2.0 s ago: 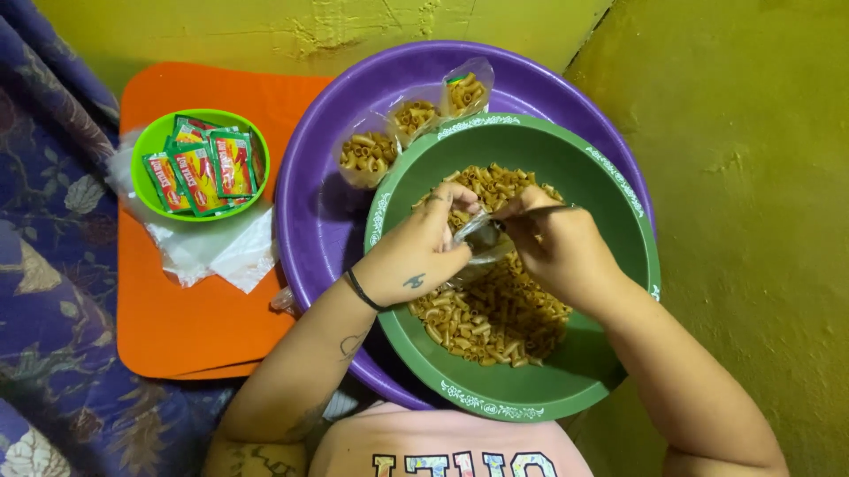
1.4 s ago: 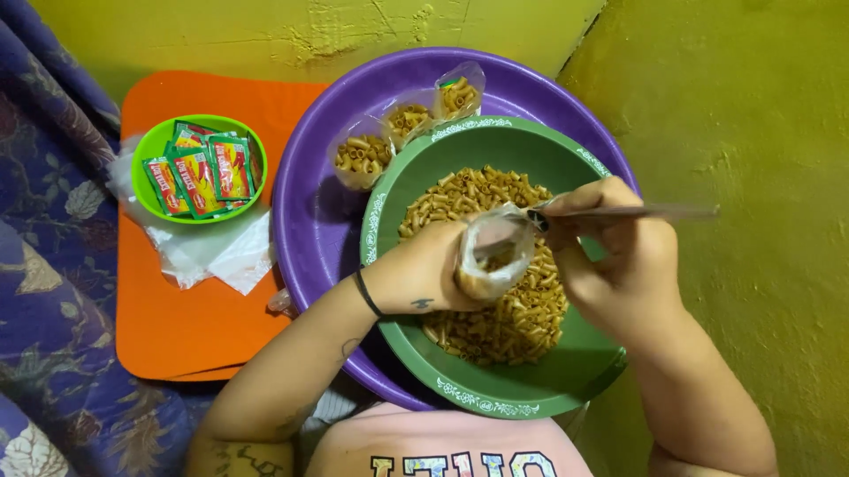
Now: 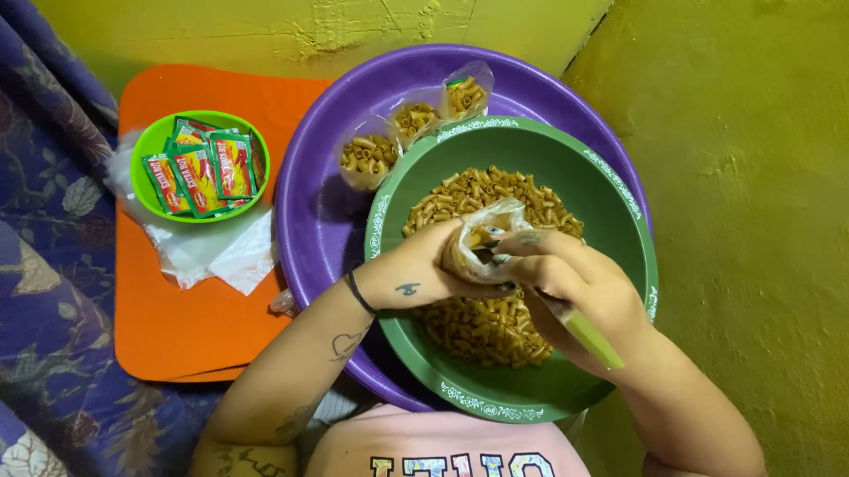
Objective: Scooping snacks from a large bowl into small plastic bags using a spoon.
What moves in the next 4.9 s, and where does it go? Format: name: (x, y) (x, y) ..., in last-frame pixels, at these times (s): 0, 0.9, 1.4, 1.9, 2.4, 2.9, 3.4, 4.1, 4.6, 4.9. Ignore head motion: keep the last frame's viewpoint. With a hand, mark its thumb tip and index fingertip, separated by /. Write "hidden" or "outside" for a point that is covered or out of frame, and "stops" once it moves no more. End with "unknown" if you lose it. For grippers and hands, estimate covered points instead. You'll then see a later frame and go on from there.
metal spoon: (544, 294) (550, 291) (593, 313) (545, 243) (513, 225) (516, 230) (554, 278) (542, 285) (577, 292) (528, 277)
small clear plastic snack bag: (483, 248) (485, 248) (489, 248) (489, 248) (478, 258) (481, 266) (478, 253) (482, 246) stops
left hand: (486, 295)/(501, 232) (479, 299)/(495, 239) (482, 298)/(503, 236) (485, 298)/(501, 222) (469, 257)/(481, 220) (457, 247)/(467, 230) (454, 240)/(478, 223) (456, 244)/(490, 219) stops
right hand: (515, 277)/(516, 272) (516, 281)/(516, 270) (547, 280)/(550, 276) (536, 254)/(545, 250) (501, 232)/(499, 235) (518, 237)/(507, 228) (545, 252)/(539, 256) (533, 263)/(520, 265) (564, 296)/(562, 288) (525, 290)/(525, 278)

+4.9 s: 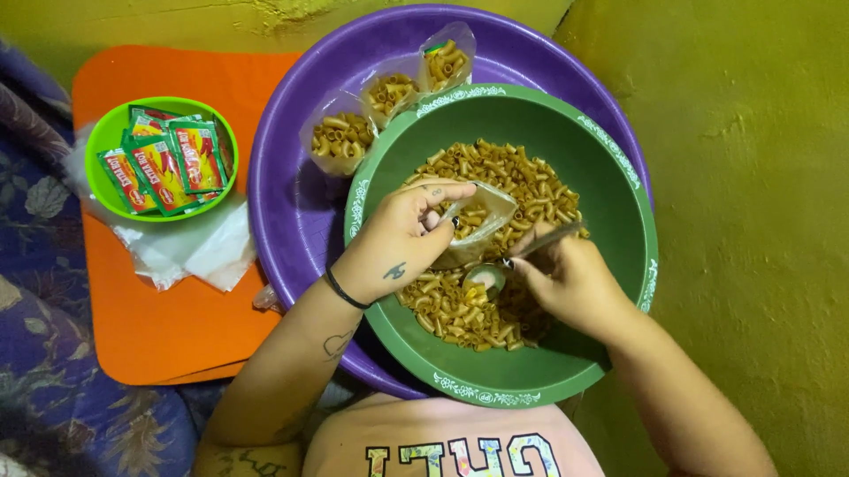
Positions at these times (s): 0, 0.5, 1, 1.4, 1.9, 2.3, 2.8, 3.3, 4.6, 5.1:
metal spoon: (520, 253) (600, 181) (527, 250) (521, 237) (530, 237) (519, 250) (522, 246) (516, 246) (505, 268) (590, 208)
right hand: (517, 267)/(517, 254) (581, 187)/(607, 169) (515, 221)/(505, 237) (508, 227)/(502, 240) (516, 229)/(513, 232) (505, 227)/(504, 236) (508, 231)/(503, 239) (503, 241)/(511, 244) (504, 283)/(502, 276) (573, 214)/(588, 199)

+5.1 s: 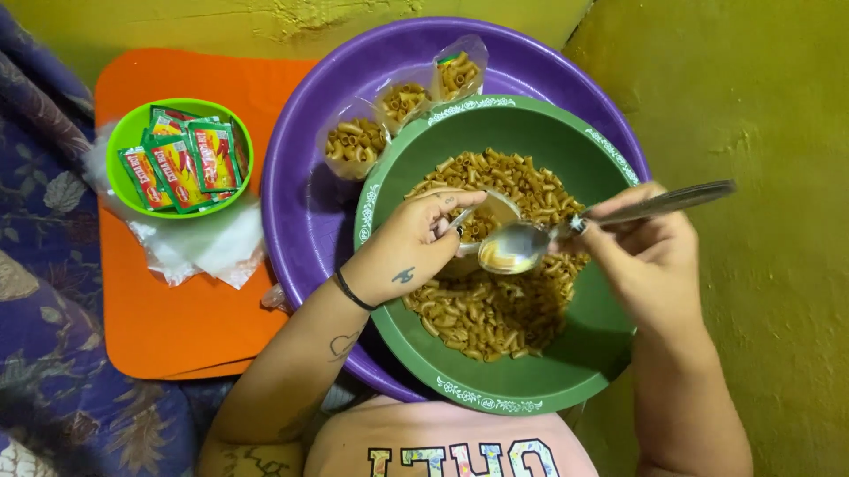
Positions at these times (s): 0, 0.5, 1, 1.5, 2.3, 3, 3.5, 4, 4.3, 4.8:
metal spoon: (597, 221) (525, 257) (542, 247) (526, 260) (536, 230) (532, 274) (540, 239) (547, 252) (535, 255) (533, 275)
small clear plastic snack bag: (479, 231) (479, 237) (479, 235) (479, 252) (479, 251) (476, 257) stops
left hand: (444, 238)/(473, 204) (446, 239)/(477, 206) (449, 238)/(477, 216) (449, 236)/(468, 237) (450, 247)/(484, 218) (468, 244)/(460, 231) (471, 240)/(466, 230) (459, 233)/(463, 223) (467, 247)/(468, 223) (464, 229)/(453, 232)
right hand: (580, 226)/(596, 213) (515, 243)/(511, 256) (531, 231)/(529, 242) (519, 254)/(518, 260) (537, 238)/(530, 227) (520, 268)/(515, 269) (532, 251)/(521, 236) (538, 249)/(524, 241) (532, 258)/(515, 249) (514, 272)/(503, 265)

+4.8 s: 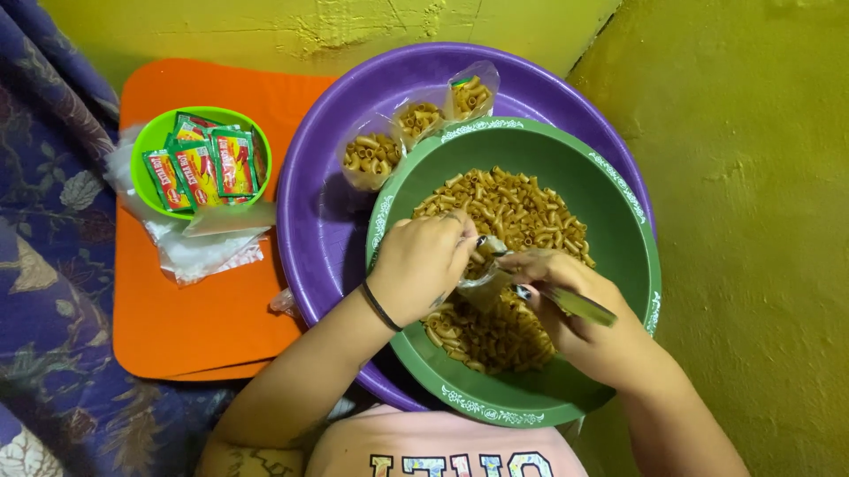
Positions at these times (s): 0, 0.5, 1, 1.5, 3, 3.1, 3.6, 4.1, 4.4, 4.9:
metal spoon: (541, 289) (549, 275) (557, 274) (582, 269) (562, 282) (574, 286) (553, 282) (560, 267) (550, 265) (613, 240)
small clear plastic snack bag: (484, 276) (482, 273) (484, 270) (485, 270) (486, 269) (483, 268) (492, 269) (482, 249) (482, 251) (479, 239)
left hand: (473, 241)/(462, 245) (475, 257)/(474, 221) (480, 241)/(473, 240) (469, 241)/(458, 251) (459, 267)/(473, 261) (456, 264)/(476, 250) (461, 267)/(494, 244) (455, 255)/(483, 218) (455, 243)/(482, 218) (450, 238)/(473, 207)
right hand: (523, 286)/(513, 278) (529, 278)/(525, 275) (539, 280)/(535, 271) (568, 282)/(565, 267) (552, 298)/(545, 278) (558, 300)/(553, 285) (551, 293)/(542, 281) (542, 271)/(539, 262) (526, 267)/(522, 258) (619, 244)/(620, 230)

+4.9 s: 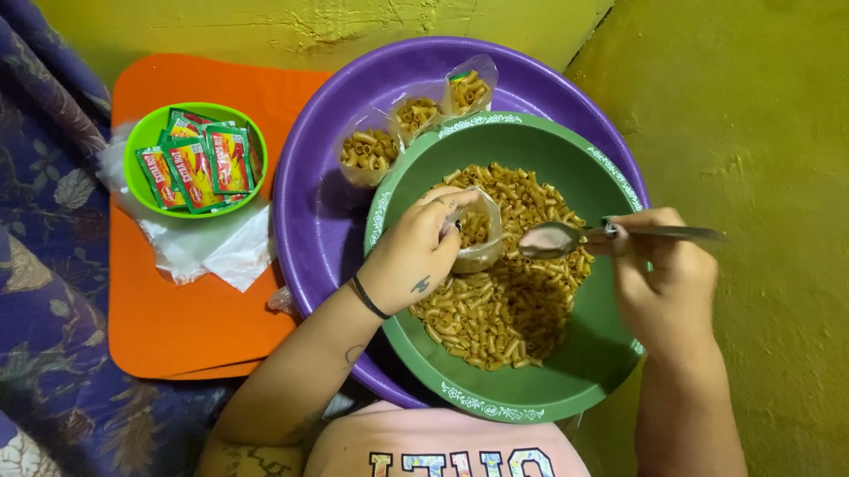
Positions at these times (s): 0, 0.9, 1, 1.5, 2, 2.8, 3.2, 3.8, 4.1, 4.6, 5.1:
metal spoon: (610, 235) (596, 225) (600, 218) (521, 260) (516, 271) (507, 272) (508, 275) (519, 273) (518, 273) (523, 265) (508, 273)
left hand: (447, 232)/(471, 202) (448, 234)/(481, 198) (453, 237)/(482, 204) (454, 247)/(487, 211) (455, 252)/(490, 213) (457, 253)/(488, 212) (457, 254)/(488, 213) (458, 256)/(493, 216) (456, 256)/(489, 213) (454, 248)/(485, 209) (459, 240)/(485, 211)
right hand: (617, 238)/(618, 224) (603, 218)/(599, 214) (609, 206)/(609, 200) (524, 248)/(507, 245) (515, 262)/(512, 263) (498, 265)/(500, 261) (511, 272)/(504, 259) (515, 281)/(511, 258) (520, 260)/(517, 270) (528, 252)/(518, 256) (511, 263)/(501, 253)

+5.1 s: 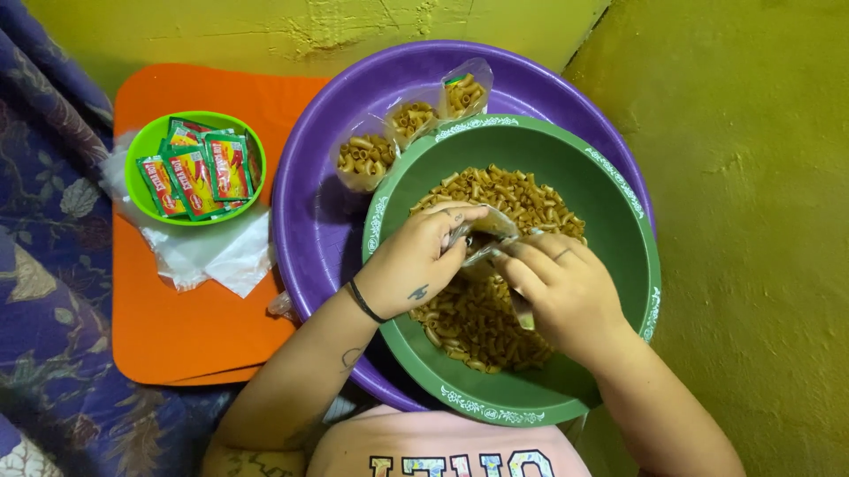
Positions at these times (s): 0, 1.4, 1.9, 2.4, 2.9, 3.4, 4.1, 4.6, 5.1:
metal spoon: (505, 276) (519, 274) (531, 283) (526, 278) (521, 275) (526, 278) (529, 275) (524, 276) (521, 274)
left hand: (456, 243)/(482, 214) (456, 247)/(487, 217) (459, 252)/(495, 224) (457, 250)/(490, 222) (456, 249)/(488, 220) (455, 249)/(486, 218) (459, 255)/(496, 228) stops
right hand: (509, 265)/(499, 255) (521, 264)/(514, 269) (527, 267)/(516, 276) (522, 268)/(518, 271) (516, 264)/(525, 277) (522, 267)/(521, 278) (521, 265)/(521, 272) (521, 263)/(521, 277) (528, 261)/(523, 272)

